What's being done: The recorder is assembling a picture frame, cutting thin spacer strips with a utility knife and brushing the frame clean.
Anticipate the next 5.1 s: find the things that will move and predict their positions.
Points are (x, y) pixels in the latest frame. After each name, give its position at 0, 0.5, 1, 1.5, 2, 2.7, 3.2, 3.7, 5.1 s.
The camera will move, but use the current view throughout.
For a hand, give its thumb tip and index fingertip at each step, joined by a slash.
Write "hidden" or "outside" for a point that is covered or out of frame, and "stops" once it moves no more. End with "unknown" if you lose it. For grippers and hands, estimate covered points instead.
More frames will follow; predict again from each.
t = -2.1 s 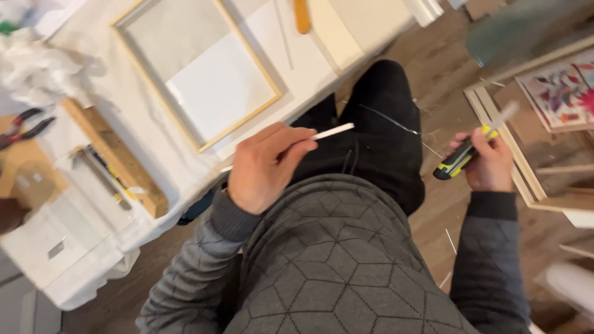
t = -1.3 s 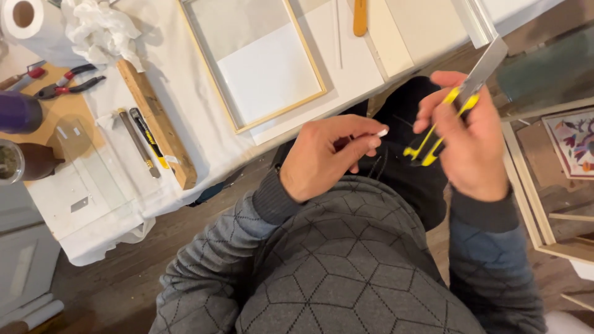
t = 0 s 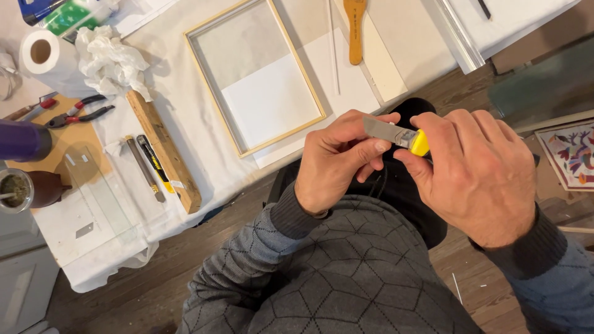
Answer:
white spacer strip: (391, 126) (390, 125) (392, 126) (394, 125) (381, 139) (365, 158) (370, 157) (388, 146) (291, 153)
yellow and black wide utility knife: (427, 145) (425, 145) (425, 145) (428, 144) (429, 142) (408, 177) (399, 184) (421, 175) (324, 145)
left hand: (384, 143)/(394, 124) (384, 142)/(393, 119) (387, 143)/(396, 119) (388, 143)/(398, 121) (389, 141)/(396, 118) (366, 124)/(374, 112) (355, 128)/(359, 129) (270, 216)/(265, 216) (231, 181)/(217, 159)
right hand: (393, 151)/(424, 118) (392, 152)/(425, 121) (397, 154)/(426, 123) (398, 152)/(426, 120) (395, 148)/(425, 116) (379, 187)/(379, 174) (373, 186)/(375, 184) (392, 178)/(395, 174) (332, 144)/(304, 135)

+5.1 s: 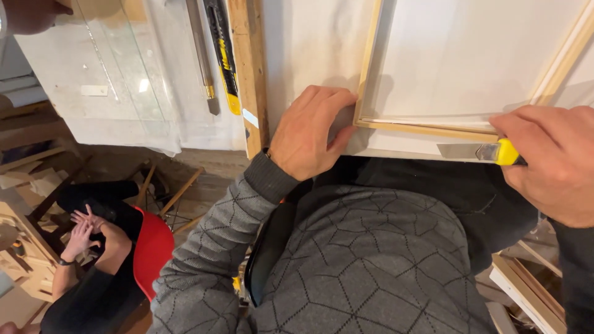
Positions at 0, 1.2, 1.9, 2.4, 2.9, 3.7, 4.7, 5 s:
white spacer strip: (445, 122) (484, 120) (489, 119) (480, 114) (476, 115) stops
yellow and black wide utility knife: (512, 153) outside (541, 200) (505, 183) (497, 181) (487, 178) stops
left hand: (349, 129)/(353, 95) (429, 130)/(457, 114) (519, 127)/(544, 110) (516, 126)/(536, 109) (509, 125)/(537, 101) (511, 125)/(536, 99) stops
right hand: (521, 154)/(498, 121) outside (540, 185)/(528, 180) (492, 179)/(506, 173) (483, 177)/(499, 174) (473, 176)/(493, 173) (472, 177)/(492, 178) (473, 178)/(492, 180)

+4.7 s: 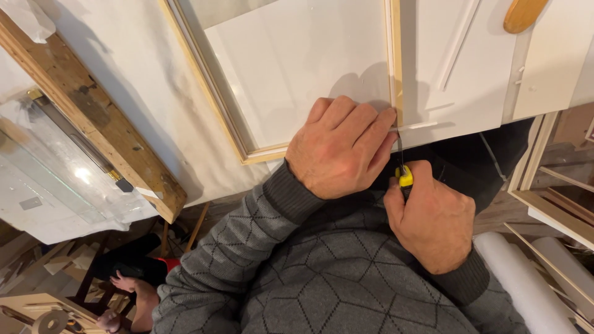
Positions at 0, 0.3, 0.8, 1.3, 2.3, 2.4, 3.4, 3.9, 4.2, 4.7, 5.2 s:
white spacer strip: (343, 138) (344, 139) (343, 139) (343, 140) (345, 180) (356, 186) (339, 183) (439, 169) (449, 154) (479, 143) (483, 141)
yellow and black wide utility knife: (405, 179) (407, 180) (407, 181) (406, 182) (509, 185) (532, 187) outside outside (570, 175) (568, 158) (568, 155)
short white strip offcut: hidden hidden hidden hidden (455, 164) (476, 163) outside stops
left hand: (389, 136)/(391, 110) (390, 134)/(392, 110) (389, 135)/(392, 113) (389, 137)/(391, 115) (421, 192)/(430, 178) (425, 199)/(438, 184) (385, 180)/(413, 164) (489, 170)/(525, 150) (511, 141)/(551, 119) (510, 134)/(563, 110) (509, 134)/(561, 113)
right hand: (391, 181)/(411, 176) (392, 182)/(412, 178) (394, 184)/(413, 180) (393, 186)/(413, 182) (481, 159)/(470, 152) (499, 159)/(491, 151) outside outside (533, 174)/(558, 152) (526, 164)/(553, 139) (524, 163)/(555, 135)

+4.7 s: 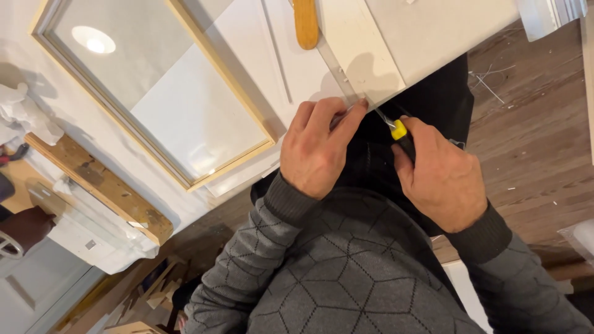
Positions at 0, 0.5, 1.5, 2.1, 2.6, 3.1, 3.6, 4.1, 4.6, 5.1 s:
white spacer strip: (314, 141) (315, 139) (315, 140) (297, 155) (246, 201) (276, 118) (198, 183) (196, 186) (187, 192) (199, 185)
yellow and black wide utility knife: (402, 135) (399, 135) (399, 133) (448, 13) (426, 23) stops
left hand: (346, 127)/(364, 99) (346, 127)/(364, 102) (347, 129)/(367, 98) (342, 133)/(334, 101) (290, 180)/(265, 157) (157, 212)/(126, 202) (184, 208)/(148, 193) (178, 206)/(172, 197) (224, 193)/(204, 182) (242, 174)/(236, 162)
right hand: (397, 147)/(408, 119) (396, 146)/(409, 115) (394, 148)/(409, 128) (438, 44)/(466, 5) (324, 159)/(319, 164) (360, 107)/(355, 102) (250, 149)/(244, 156) (255, 154)/(252, 156) (256, 174)/(236, 156) (266, 162)/(247, 150)

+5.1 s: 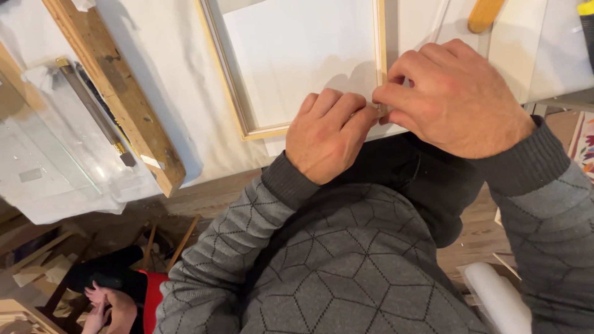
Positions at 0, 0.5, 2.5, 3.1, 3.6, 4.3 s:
light wooden picture frame with glass: (299, 35) (299, 35) (309, 17) (307, 18) (309, 11) (307, 12)
flat wooden-handled brush: (485, 15) (485, 15) outside (513, 29) (417, 74) (501, 25)
left hand: (363, 124)/(376, 106) (366, 126)/(372, 108) outside (193, 3)/(187, 5) (194, 8)/(188, 10) (193, 10)/(188, 12)
right hand: (392, 118)/(384, 98) (391, 125)/(386, 97) (499, 20)/(528, 5) (525, 87)/(526, 58) (406, 66)/(411, 63) (430, 67)/(465, 42)

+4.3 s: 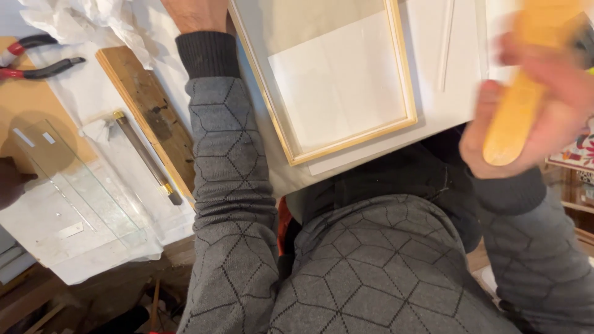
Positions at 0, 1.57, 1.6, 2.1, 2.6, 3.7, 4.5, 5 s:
light wooden picture frame with glass: (320, 48) (322, 51) (321, 49) (318, 52) (328, 43) (356, 72) (371, 72) (364, 71)
flat wooden-handled brush: (538, 46) (433, 182) (433, 181) (421, 182) (423, 179) (479, 81) (409, 118) outside
right hand: (475, 84)/(503, 61) (418, 145)/(416, 120) (417, 144)/(415, 119) (411, 145)/(408, 120) (423, 141)/(421, 111) (473, 111)/(480, 90) (390, 215)/(384, 174) (504, 226)/(503, 144)

